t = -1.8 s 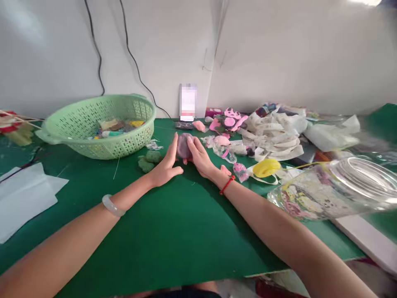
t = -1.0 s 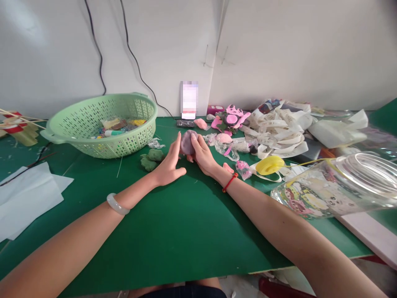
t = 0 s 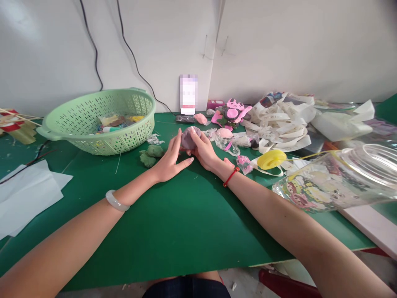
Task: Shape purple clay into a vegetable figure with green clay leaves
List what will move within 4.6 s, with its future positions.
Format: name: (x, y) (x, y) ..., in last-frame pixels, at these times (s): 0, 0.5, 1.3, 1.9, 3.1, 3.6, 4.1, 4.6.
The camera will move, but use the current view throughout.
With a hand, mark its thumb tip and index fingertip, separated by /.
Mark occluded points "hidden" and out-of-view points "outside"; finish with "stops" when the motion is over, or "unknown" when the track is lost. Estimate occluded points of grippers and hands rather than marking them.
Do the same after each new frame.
purple clay lump: (189, 138) (185, 140) (183, 140) (182, 144) (180, 148) (178, 149) (178, 147) (175, 148)
left hand: (192, 158)/(184, 126) (190, 155)/(178, 125) (188, 148)/(183, 131) (175, 132)/(181, 154) (183, 139)/(177, 151) (183, 137)/(180, 148) (180, 135)/(178, 145) (184, 139)/(175, 146)
right hand: (188, 126)/(189, 134) (183, 133)/(181, 139) (188, 126)/(184, 136) (188, 127)/(187, 145) (178, 131)/(192, 152) (178, 135)/(191, 152) (184, 126)/(190, 153) (178, 131)/(187, 155)

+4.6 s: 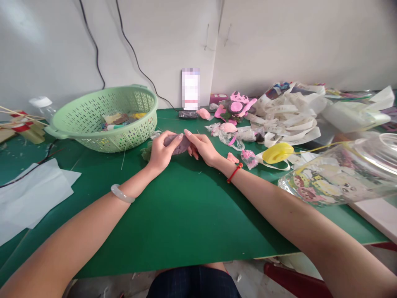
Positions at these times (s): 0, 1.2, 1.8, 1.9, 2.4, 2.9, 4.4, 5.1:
purple clay lump: (178, 144) (179, 139) (178, 140) (178, 140) (181, 139) (181, 139) (187, 132) (189, 132)
left hand: (187, 135)/(178, 142) (192, 143)/(180, 139) (194, 149)/(181, 137) (193, 147)/(181, 138) (192, 150)/(181, 129) (192, 148)/(181, 129) (193, 150)/(177, 119) (195, 154)/(173, 123)
right hand: (180, 127)/(191, 151) (184, 124)/(193, 143) (180, 135)/(185, 137) (180, 136)/(184, 135) (185, 129)/(188, 133) (181, 133)/(189, 140) (189, 126)/(193, 135) (188, 126)/(190, 133)

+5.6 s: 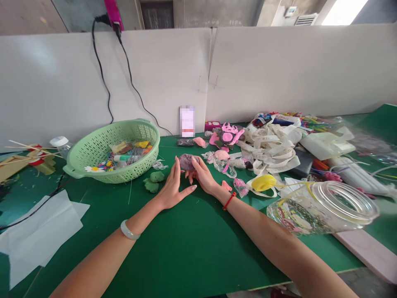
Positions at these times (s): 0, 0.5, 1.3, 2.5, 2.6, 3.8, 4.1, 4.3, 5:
purple clay lump: (189, 162) (182, 168) (178, 168) (175, 167) (174, 167) (178, 175) stops
left hand: (196, 186)/(178, 155) (185, 171)/(178, 158) (179, 166)/(175, 155) (179, 166)/(171, 154) (178, 165)/(170, 154) (179, 165)/(181, 168) (182, 167)/(180, 168) (182, 168)/(181, 170) (180, 164)/(179, 175)
right hand: (190, 157)/(188, 163) (186, 161)/(190, 170) (181, 168)/(178, 154) (179, 171)/(177, 155) (177, 173)/(175, 156) (179, 170)/(182, 176) (185, 163)/(192, 178) (182, 166)/(186, 177) (180, 169)/(183, 175)

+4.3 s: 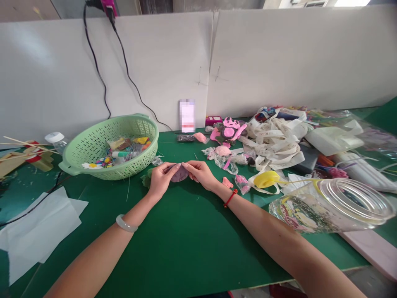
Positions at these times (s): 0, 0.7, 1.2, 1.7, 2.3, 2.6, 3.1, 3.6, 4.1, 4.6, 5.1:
purple clay lump: (179, 172) (178, 173) (177, 178) (176, 170) (175, 174) (173, 173) (171, 170) (175, 167) (178, 162) stops
left hand: (182, 164)/(180, 166) (179, 160)/(178, 172) (183, 163)/(183, 168) (173, 157)/(177, 164) (176, 161)/(179, 162) (182, 166)/(181, 162) (184, 168)/(181, 162) (182, 165)/(182, 162) (174, 158)/(178, 162) (181, 163)/(181, 162) (181, 163)/(181, 164)
right hand: (181, 162)/(185, 173) (179, 165)/(182, 172) (177, 169)/(185, 173) (171, 174)/(184, 178) (172, 181)/(185, 181) (171, 182)/(185, 181) (172, 180)/(178, 181) (174, 174)/(179, 173) (180, 163)/(183, 171) stops

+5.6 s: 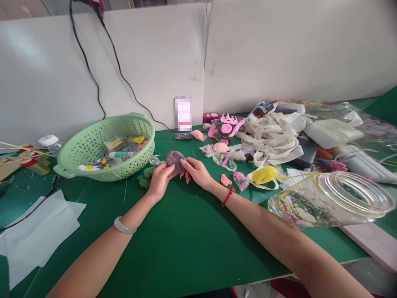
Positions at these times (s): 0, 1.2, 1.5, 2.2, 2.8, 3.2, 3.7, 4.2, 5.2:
purple clay lump: (176, 161) (176, 162) (175, 162) (173, 161) (171, 167) (174, 224) (187, 256) (183, 265) (184, 265)
left hand: (179, 165)/(179, 163) (177, 167)/(179, 164) (178, 167)/(179, 164) (177, 162)/(175, 160) (180, 174)/(175, 163) (176, 223)/(175, 209) (172, 247)/(185, 231) (173, 252)/(190, 249) (173, 251)/(192, 243)
right hand: (178, 159)/(184, 169) (179, 158)/(183, 169) (178, 159)/(183, 169) (173, 168)/(178, 169) (178, 175)/(183, 177) (197, 230)/(198, 219) (171, 279)/(178, 281) outside/(180, 295) outside/(188, 289)

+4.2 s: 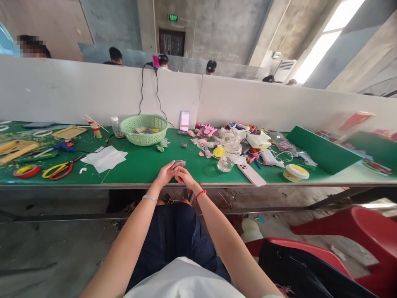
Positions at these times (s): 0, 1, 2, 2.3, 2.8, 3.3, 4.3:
left hand: (175, 160)/(181, 162) (176, 159)/(182, 163) (164, 157)/(175, 154) (168, 156)/(178, 156) (172, 158)/(178, 160) (174, 158)/(179, 161) (177, 162)/(180, 159)
right hand: (173, 173)/(176, 174) (176, 170)/(179, 172) (170, 169)/(175, 170) (174, 166)/(175, 175) (172, 168)/(175, 171) (173, 167)/(175, 172) (176, 165)/(176, 170)

